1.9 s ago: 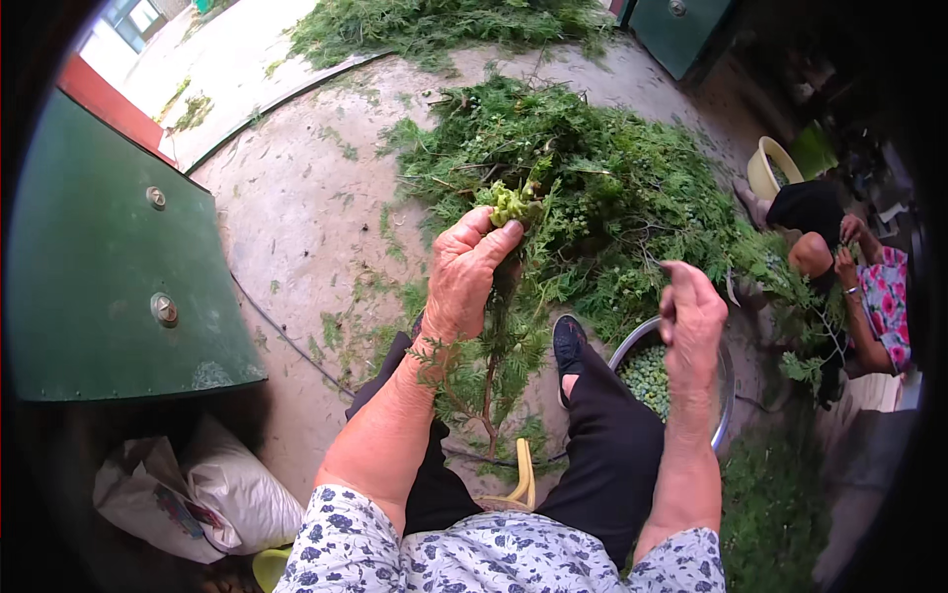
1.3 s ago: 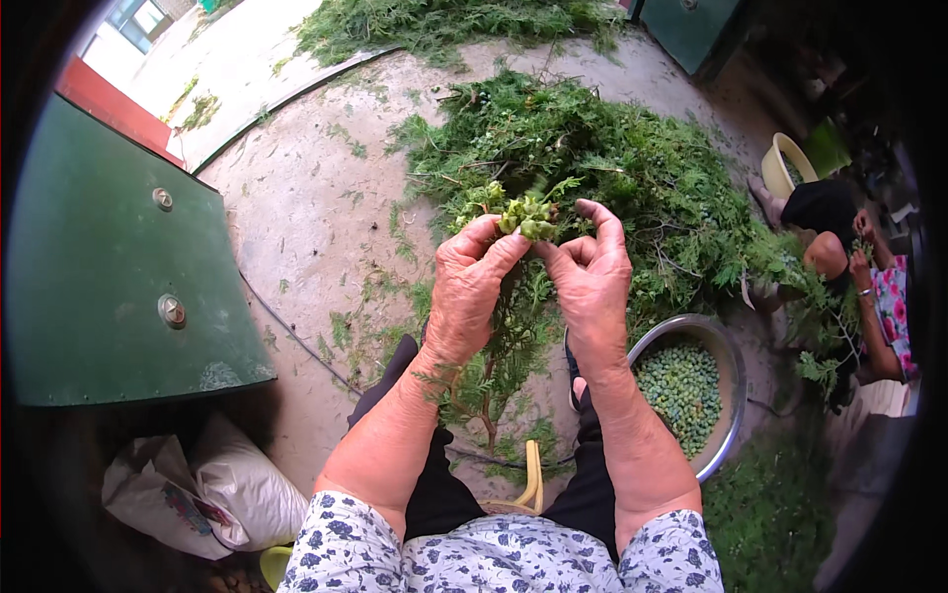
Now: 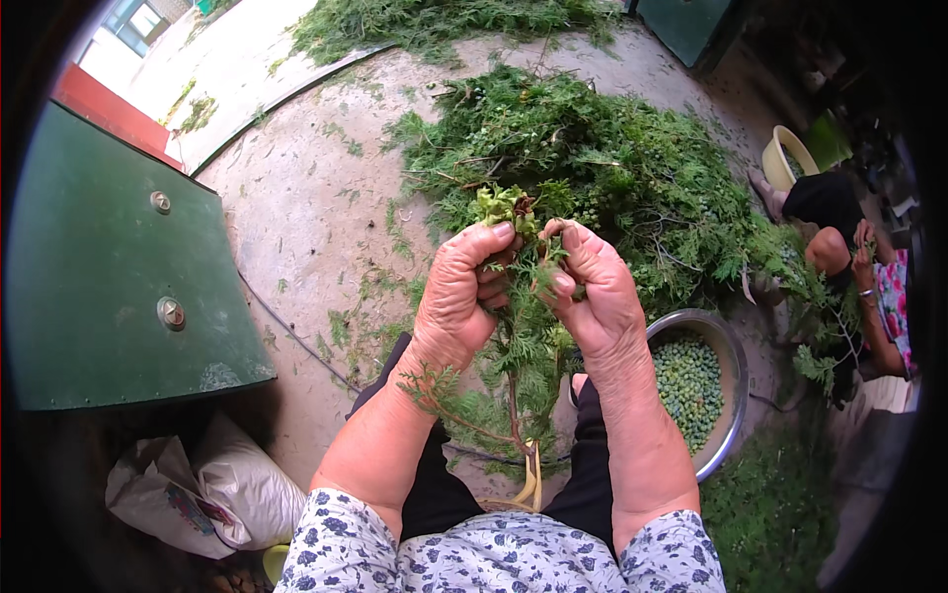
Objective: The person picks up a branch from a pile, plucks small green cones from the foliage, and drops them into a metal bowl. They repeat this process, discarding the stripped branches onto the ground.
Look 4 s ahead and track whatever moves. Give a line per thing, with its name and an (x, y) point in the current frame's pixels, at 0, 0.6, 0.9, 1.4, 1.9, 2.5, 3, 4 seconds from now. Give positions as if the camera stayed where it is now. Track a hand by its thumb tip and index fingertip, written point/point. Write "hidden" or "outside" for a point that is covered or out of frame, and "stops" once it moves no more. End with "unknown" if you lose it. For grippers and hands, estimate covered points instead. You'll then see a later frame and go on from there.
left hand: (502, 228)/(500, 237) (521, 235)/(522, 232) (522, 239)/(523, 233) (496, 229)/(500, 241) (493, 232)/(499, 245) (517, 237)/(518, 241) (498, 232)/(489, 238) (526, 246)/(525, 240)
right hand: (574, 226)/(555, 232) (541, 235)/(544, 226) (553, 232)/(544, 233) (597, 210)/(578, 220) (538, 250)/(535, 235) (537, 246)/(539, 242) (575, 235)/(560, 228) (556, 236)/(550, 237)

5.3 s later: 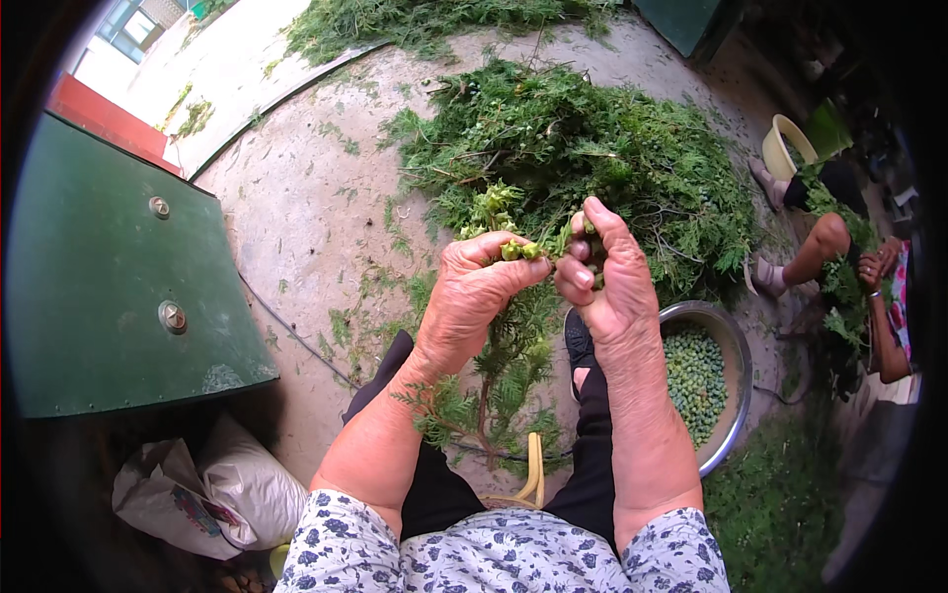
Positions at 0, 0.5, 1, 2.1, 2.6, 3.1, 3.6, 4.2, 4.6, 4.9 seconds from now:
green cypress branch with cones: (508, 326) (504, 334) (495, 339) (461, 354) (465, 367) (480, 352) (491, 287) (510, 276) (525, 271) (507, 257)
handful of small green cones: (594, 273) (569, 239) (579, 240) (725, 373) hidden hidden hidden hidden hidden hidden
left hand: (540, 264)/(540, 259) (539, 265)/(538, 257) (532, 260)/(526, 265) (435, 209)/(459, 216) (432, 215)/(458, 221) (396, 234)/(425, 238) (437, 233)/(437, 220) (504, 236)/(507, 220) (500, 227)/(488, 211) (517, 239)/(524, 237)
right hand: (597, 207)/(584, 225) (528, 245)/(539, 238) (545, 238)/(544, 223) (730, 358)/(728, 349) (758, 413)/(762, 400) (549, 328)/(530, 344) (523, 263)/(507, 265) (516, 255)/(518, 242) (526, 252)/(533, 237) (508, 276)/(513, 246)

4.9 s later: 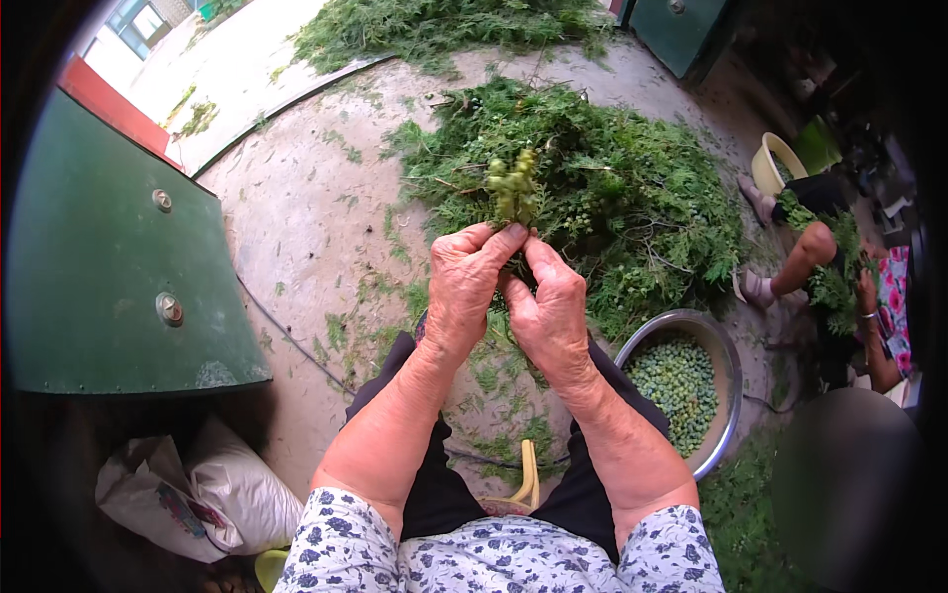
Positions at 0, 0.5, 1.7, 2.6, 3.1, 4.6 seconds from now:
green cypress branch with cones: (512, 252) (519, 269) (533, 300) (531, 303) stops
left hand: (523, 234)/(528, 234) (518, 227)/(532, 223) (543, 238)/(542, 240) (534, 248)/(532, 254) (540, 239)/(543, 233) (530, 240)/(527, 241)
right hand: (514, 270)/(519, 242) (549, 227)/(565, 211) (555, 225)/(549, 223) (538, 248)/(542, 215) (578, 231)/(568, 223) (555, 244)/(552, 237)

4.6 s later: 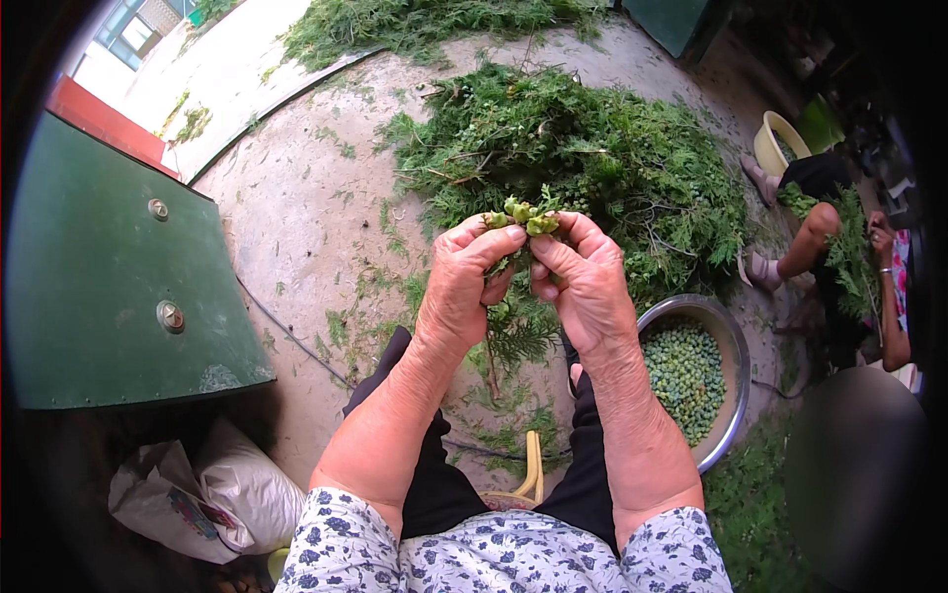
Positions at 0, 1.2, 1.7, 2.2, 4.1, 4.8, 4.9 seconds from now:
green cypress branch with cones: (518, 301) (523, 306) (514, 304) (522, 306) (512, 321) stops
handful of small green cones: hidden hidden (558, 283) (563, 270) (568, 278) (561, 226) (572, 229)
left hand: (514, 231)/(512, 232) (529, 243)/(532, 234) (529, 235)/(528, 226) (524, 246)/(529, 244) (532, 277)/(521, 289) (538, 279)/(527, 289) (539, 281)/(527, 284)
right hand: (541, 233)/(538, 226) (577, 217)/(555, 233) (555, 219)/(547, 231) (560, 225)/(543, 212) (553, 225)/(536, 232) (538, 212)/(535, 231) (543, 213)/(543, 228)

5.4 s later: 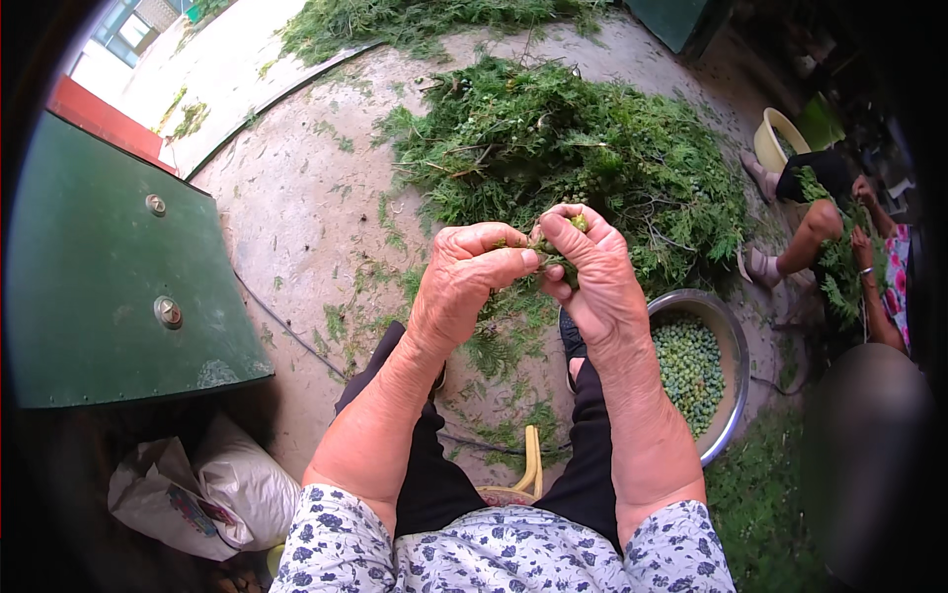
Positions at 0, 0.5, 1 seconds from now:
green cypress branch with cones: (511, 308) (500, 305) (503, 354)
handful of small green cones: (576, 227) (692, 286) (740, 397)
left hand: (530, 257)/(530, 259) (493, 219)/(494, 228) (478, 256)/(474, 272)
right hand: (549, 219)/(551, 220) (697, 253)/(694, 244) (770, 384)/(754, 379)

